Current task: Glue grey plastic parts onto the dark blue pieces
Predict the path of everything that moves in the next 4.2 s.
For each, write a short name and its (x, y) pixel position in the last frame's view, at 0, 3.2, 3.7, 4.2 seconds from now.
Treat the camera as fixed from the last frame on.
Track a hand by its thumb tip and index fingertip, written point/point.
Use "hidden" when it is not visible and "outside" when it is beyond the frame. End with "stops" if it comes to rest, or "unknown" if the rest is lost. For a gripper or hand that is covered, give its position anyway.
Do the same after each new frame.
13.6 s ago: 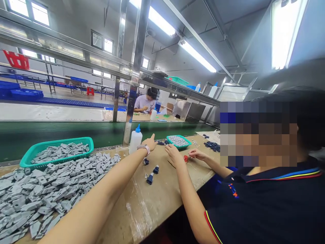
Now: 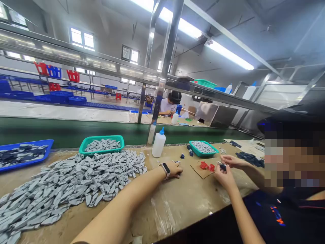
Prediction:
grey plastic part: hidden hidden (124, 179) (143, 214)
right hand: (228, 161)/(227, 163) (113, 204)/(115, 201) (119, 183)/(118, 179) (144, 194)/(146, 195)

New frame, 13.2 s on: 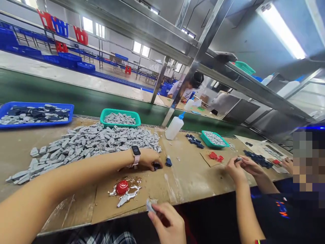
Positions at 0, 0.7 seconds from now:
dark blue plastic piece: (157, 165) (142, 147)
grey plastic part: (150, 205) (146, 184)
left hand: (157, 171)/(161, 167) (143, 133)/(148, 148)
right hand: (151, 213)/(149, 210) (147, 188)/(147, 185)

